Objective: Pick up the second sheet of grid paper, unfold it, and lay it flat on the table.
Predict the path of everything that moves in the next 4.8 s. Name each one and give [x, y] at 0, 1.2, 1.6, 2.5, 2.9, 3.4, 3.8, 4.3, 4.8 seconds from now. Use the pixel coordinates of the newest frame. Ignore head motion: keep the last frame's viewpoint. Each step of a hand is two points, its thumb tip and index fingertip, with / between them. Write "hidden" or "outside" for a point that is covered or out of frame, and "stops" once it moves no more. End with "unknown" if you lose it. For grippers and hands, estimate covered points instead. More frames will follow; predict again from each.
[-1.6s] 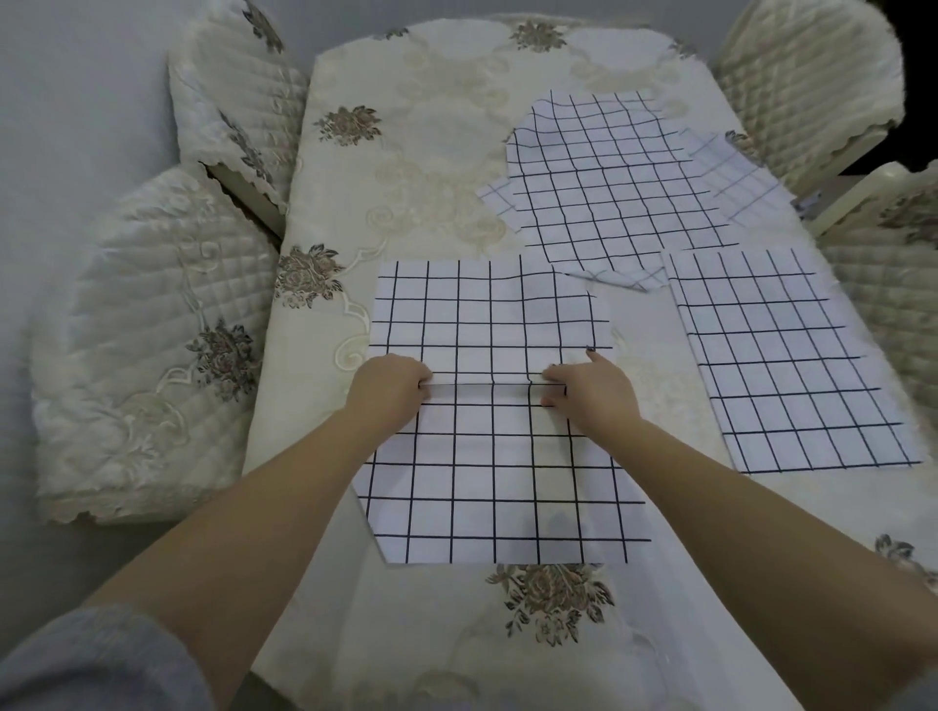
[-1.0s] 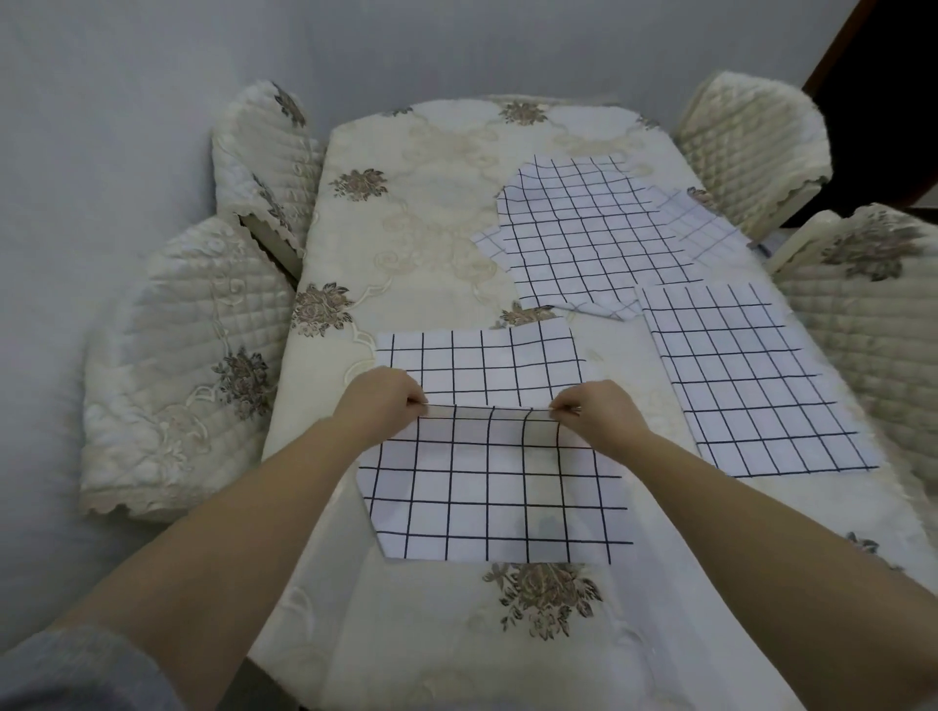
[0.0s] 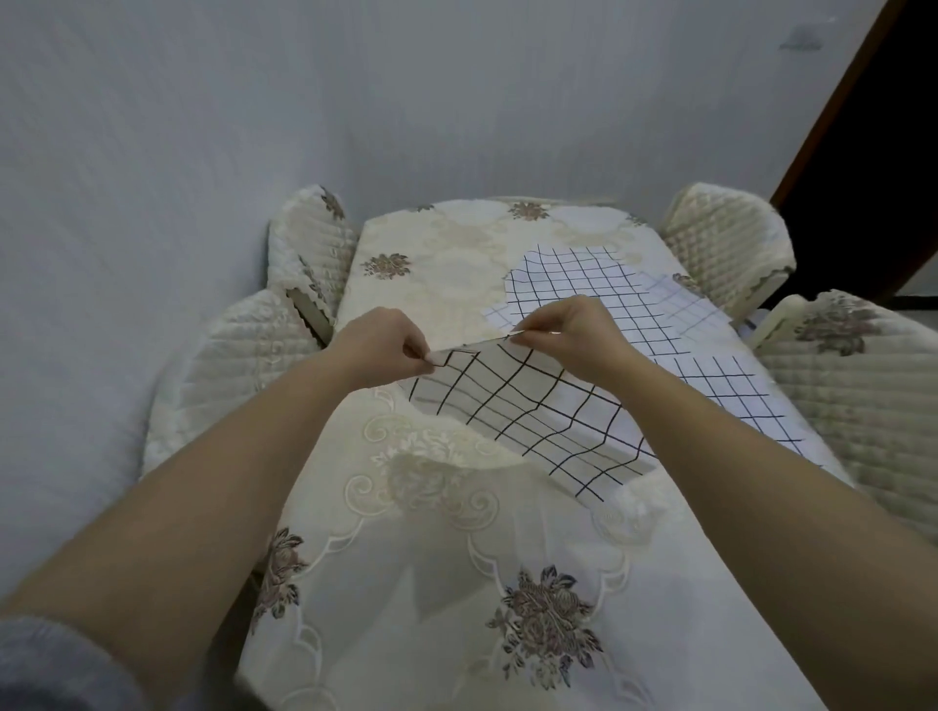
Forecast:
white black-grid sheet: [520, 408] [480, 377] [428, 430] [397, 459] [396, 427] stops
left hand: [433, 364]/[419, 367] [400, 375]/[399, 384] [340, 370]/[350, 375] [335, 415]/[337, 416] [334, 390]/[332, 378] [333, 386]/[335, 373] [325, 376]/[329, 367] [400, 373]/[404, 358] [382, 381]/[359, 360]
right hand: [513, 339]/[513, 336] [543, 321]/[539, 331] [501, 350]/[494, 360] [462, 395]/[459, 397] [457, 370]/[453, 369] [453, 377]/[457, 368] [458, 362]/[459, 361] [406, 371]/[411, 353] [427, 379]/[452, 356]

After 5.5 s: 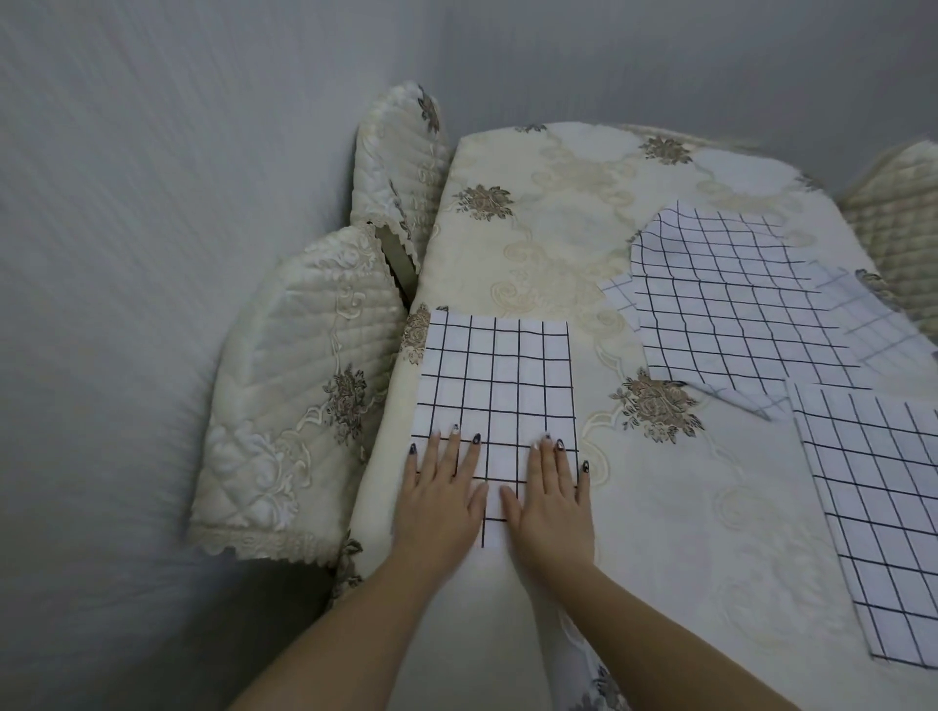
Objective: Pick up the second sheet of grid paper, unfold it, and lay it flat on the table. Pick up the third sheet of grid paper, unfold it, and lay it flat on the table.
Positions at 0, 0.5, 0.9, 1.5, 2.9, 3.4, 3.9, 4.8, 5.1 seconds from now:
white black-grid sheet: [492, 422] [492, 422] [494, 422] [491, 420] [493, 458] stops
left hand: [481, 486]/[467, 450] [398, 450]/[388, 428] [410, 497]/[407, 489] [394, 488]/[396, 481] outside outside outside outside outside
right hand: [507, 484]/[540, 446] [576, 470]/[584, 448] [577, 520]/[588, 533] [563, 526]/[573, 540] outside outside outside outside outside

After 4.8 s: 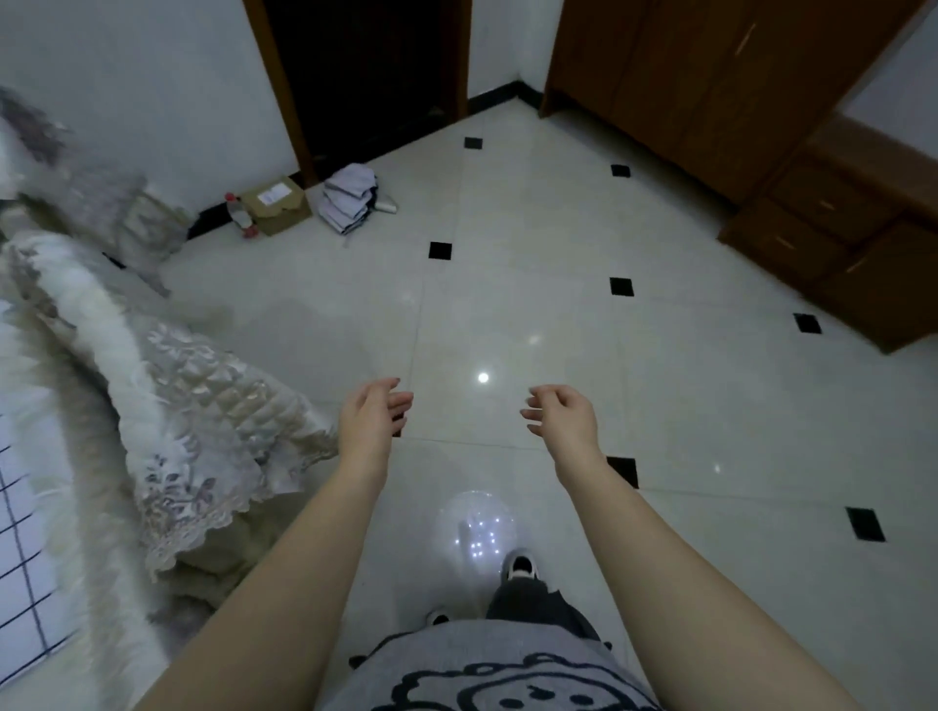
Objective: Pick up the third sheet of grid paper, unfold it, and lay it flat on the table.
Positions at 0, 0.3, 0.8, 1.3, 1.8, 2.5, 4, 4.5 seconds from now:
left hand: [388, 388]/[401, 382] [354, 307]/[364, 305] [317, 209]/[326, 209] [222, 138]/[232, 140] [158, 98]/[168, 98] [7, 28]/[16, 26] outside outside
right hand: [543, 394]/[530, 393] [484, 292]/[470, 294] [423, 182]/[412, 188] [315, 110]/[307, 117] [242, 70]/[233, 74] [96, 25]/[96, 36] outside outside

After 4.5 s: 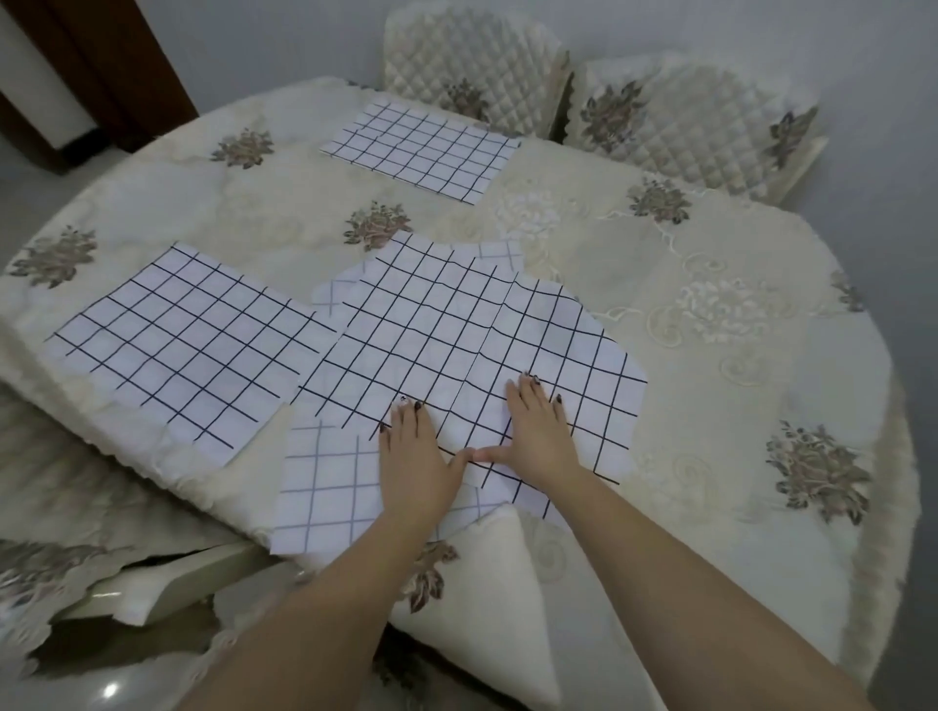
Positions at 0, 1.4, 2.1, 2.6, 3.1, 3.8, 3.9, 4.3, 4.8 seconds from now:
white black-grid sheet: [476, 364] [656, 453] [710, 402] [726, 389] [706, 393] [710, 392] [714, 390] [722, 405] [725, 449]
pale faint-grid sheet: [344, 476] [540, 426] [608, 343] [610, 330] [602, 339] stops
left hand: [468, 439]/[415, 399] [603, 504]/[602, 469] [667, 420]/[670, 390] [668, 402]/[668, 364] [669, 397]/[657, 351] [660, 385]/[657, 383] [665, 385]/[663, 386] [692, 369]/[687, 369] [782, 368]/[765, 348]
right hand: [470, 448]/[511, 375] [613, 541]/[677, 508] [652, 442]/[715, 425] [696, 415]/[760, 404] [785, 398]/[796, 352] [797, 391]/[794, 387] [795, 398]/[786, 376] [797, 384]/[798, 382] [794, 362]/[801, 360]

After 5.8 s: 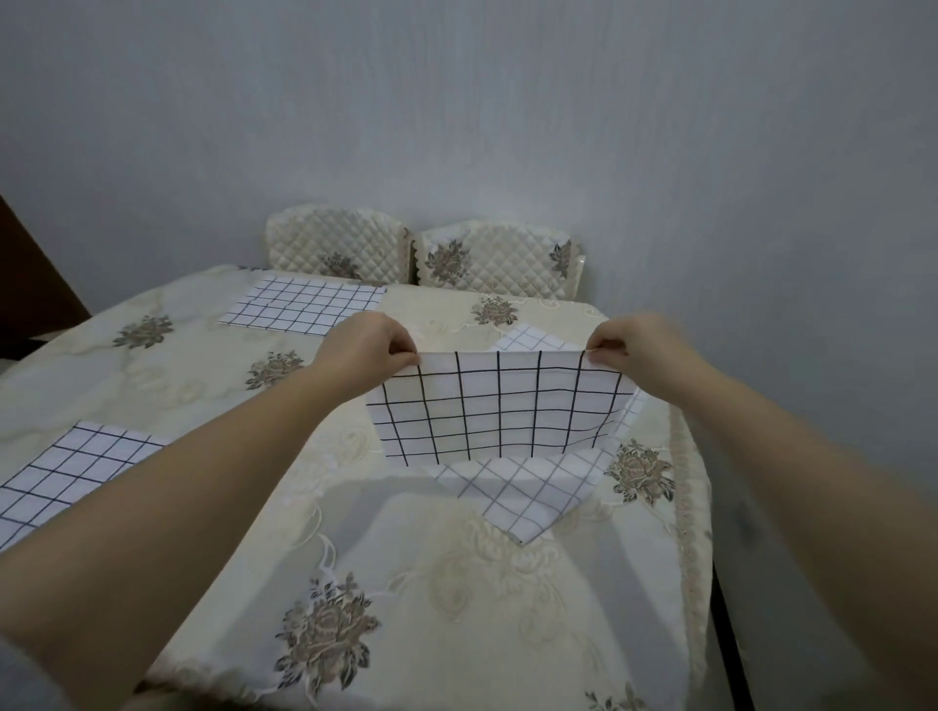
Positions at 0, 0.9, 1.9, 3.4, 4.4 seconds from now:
white black-grid sheet: [498, 406] [458, 463] [454, 601] [468, 569] [466, 572]
left hand: [419, 355]/[414, 356] [307, 379]/[309, 392] [335, 480]/[334, 489] [372, 474]/[372, 476] [450, 543]/[437, 499]
right hand: [591, 355]/[589, 355] [622, 412]/[628, 417] [595, 528]/[591, 536] [575, 496]/[577, 504] [494, 542]/[516, 510]

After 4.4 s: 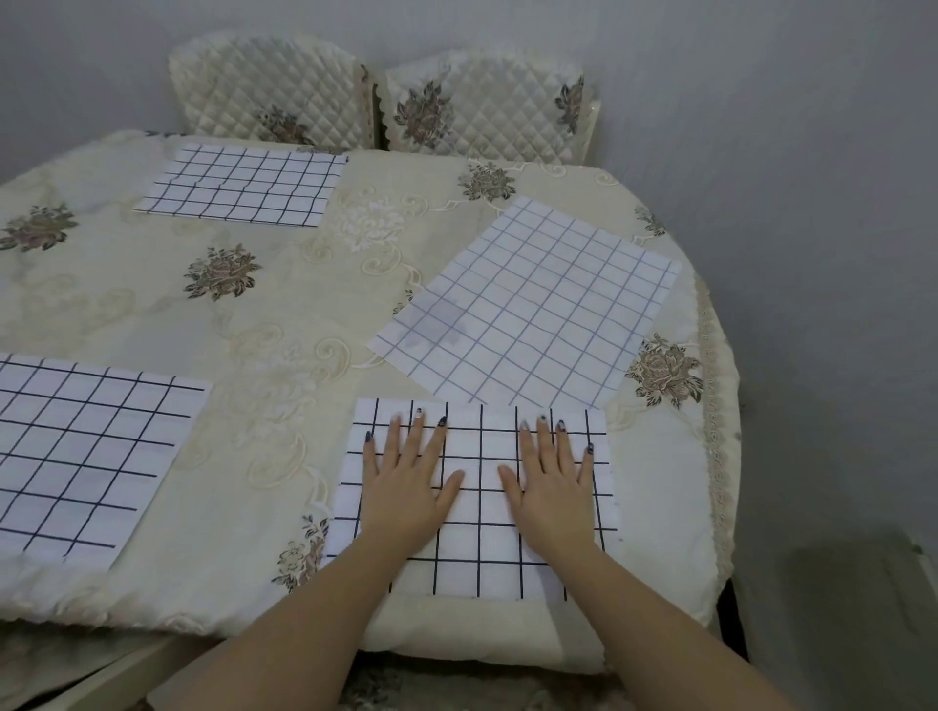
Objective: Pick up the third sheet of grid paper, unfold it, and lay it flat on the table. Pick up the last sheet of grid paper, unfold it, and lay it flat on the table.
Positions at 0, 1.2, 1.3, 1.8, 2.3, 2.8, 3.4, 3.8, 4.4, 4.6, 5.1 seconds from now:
white black-grid sheet: [479, 495] [479, 495] [479, 495] [478, 497] [470, 507] [465, 510] stops
left hand: [458, 468]/[438, 419] [362, 491]/[329, 465] [322, 490]/[301, 471] [333, 528]/[333, 523] [319, 535]/[313, 531] [322, 528]/[316, 529] [379, 484]/[394, 489] [482, 497]/[495, 500] [791, 602]/[790, 604] [894, 631]/[912, 652] [917, 592]/outside
right hand: [507, 463]/[529, 425] [566, 488]/[575, 460] [626, 482]/[621, 466] [617, 522]/[621, 534] [608, 535]/[618, 539] [597, 532]/[605, 536] [563, 494]/[545, 497] [646, 534]/[628, 522] outside outside outside

